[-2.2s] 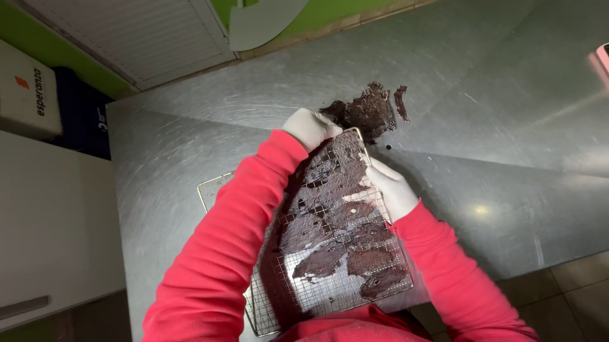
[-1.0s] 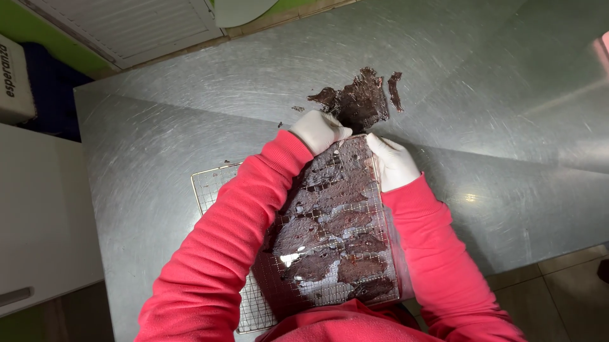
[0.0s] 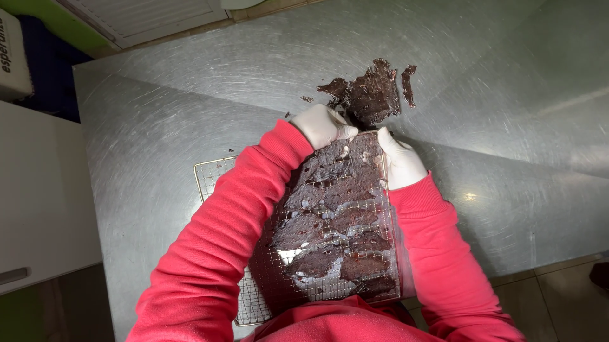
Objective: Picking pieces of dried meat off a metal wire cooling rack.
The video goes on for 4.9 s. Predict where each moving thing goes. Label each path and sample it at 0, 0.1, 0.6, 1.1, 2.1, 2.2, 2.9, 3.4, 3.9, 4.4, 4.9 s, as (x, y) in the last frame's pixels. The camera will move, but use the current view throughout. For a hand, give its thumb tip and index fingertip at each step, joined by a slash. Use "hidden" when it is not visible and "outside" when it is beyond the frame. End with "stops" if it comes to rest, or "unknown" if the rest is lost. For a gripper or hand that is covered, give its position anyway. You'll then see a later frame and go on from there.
right hand: (385, 130)/(368, 131) (387, 129)/(369, 130) (384, 133)/(372, 140) (377, 142)/(366, 140) stops

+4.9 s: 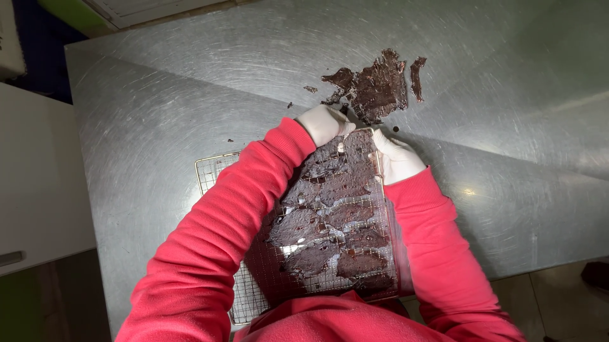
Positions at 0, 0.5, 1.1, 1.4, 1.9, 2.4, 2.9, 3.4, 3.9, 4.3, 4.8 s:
left hand: (350, 128)/(345, 129) (356, 129)/(352, 130) (356, 128)/(342, 134) (358, 131)/(340, 137) (357, 133)/(338, 135) (358, 130)/(337, 134) (359, 130)/(337, 139) (358, 132)/(343, 133) (355, 130)/(335, 136) (353, 129)/(337, 132) (350, 127)/(328, 133)
right hand: (380, 131)/(370, 132) (380, 130)/(371, 130) (382, 131)/(376, 132) (381, 130)/(371, 128) (381, 130)/(367, 126) (379, 128)/(358, 128) (380, 127)/(361, 130) (376, 133)/(361, 138) (380, 138)/(367, 149) (375, 143)/(368, 138) (374, 138)/(362, 134)

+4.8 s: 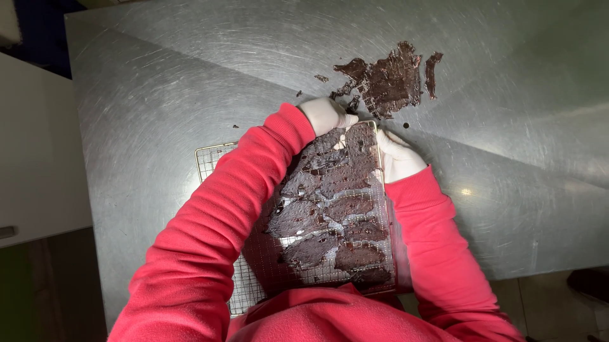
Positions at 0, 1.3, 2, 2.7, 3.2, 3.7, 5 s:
small dried meat piece: (361, 134) (360, 137) (382, 119) hidden hidden hidden hidden
left hand: (357, 119)/(334, 124) (362, 106)/(342, 128) (358, 101)/(353, 121) (344, 150)/(348, 140) (343, 150)/(346, 140) (336, 147)/(337, 137) (333, 146)/(335, 137)
right hand: (382, 132)/(370, 127) (370, 141)/(373, 131) (387, 122)/(388, 105) (375, 127)/(359, 141) (378, 132)/(362, 135) (375, 144)/(366, 147) (369, 138)/(361, 140)

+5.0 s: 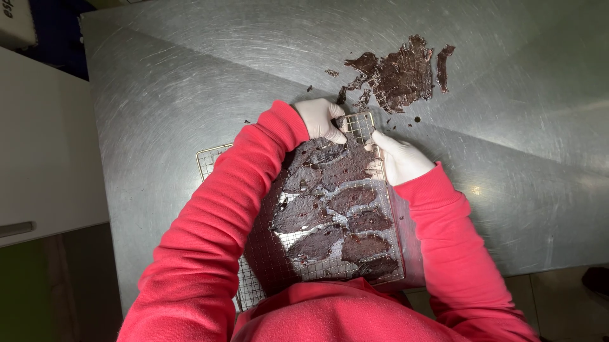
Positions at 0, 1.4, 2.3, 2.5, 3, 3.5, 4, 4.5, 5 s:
left hand: (343, 144)/(345, 136) (343, 146)/(346, 136) (346, 148)/(349, 138) (347, 148)/(350, 137) (348, 146)/(349, 138) (342, 165)/(349, 133) stops
right hand: (379, 137)/(371, 138) (368, 158)/(369, 152) (383, 130)/(371, 126) (382, 128)/(369, 127) (373, 141)/(364, 139) (373, 145)/(366, 145) (382, 144)/(374, 146) (380, 143)/(372, 147) (379, 151)/(370, 141)

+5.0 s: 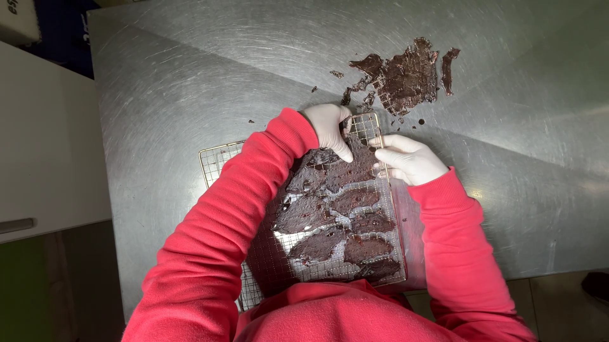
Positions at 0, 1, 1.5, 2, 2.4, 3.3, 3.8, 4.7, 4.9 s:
right hand: (383, 151)/(374, 141) (378, 146)/(368, 143) (379, 149)/(368, 143) (377, 152)/(369, 151) (376, 151)/(368, 151) (378, 149)/(371, 154) (376, 149)/(368, 155) (379, 147)/(369, 152) (381, 144)/(367, 147)

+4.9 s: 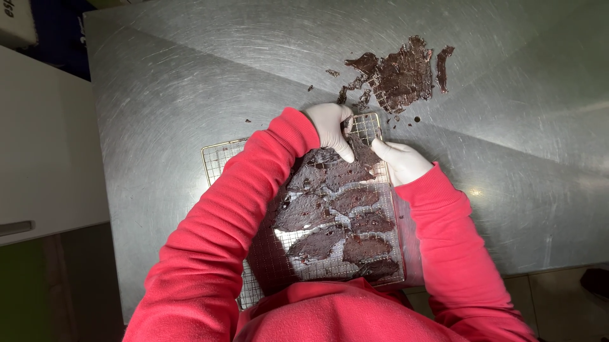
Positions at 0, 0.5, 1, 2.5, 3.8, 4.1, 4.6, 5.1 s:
dried meat slice: (364, 155) (361, 153) (363, 154) (397, 75) (400, 70) stops
left hand: (347, 162)/(342, 133) (345, 162)/(347, 131) (351, 153)/(340, 134) (341, 119)/(345, 124) (345, 123)/(347, 127) stops
right hand: (378, 141)/(365, 145) (379, 146)/(370, 145) (374, 169)/(371, 132) (398, 82)/(403, 70) (367, 117)/(360, 118) (368, 116)/(362, 118) (366, 115)/(356, 115) (369, 118)/(360, 119)

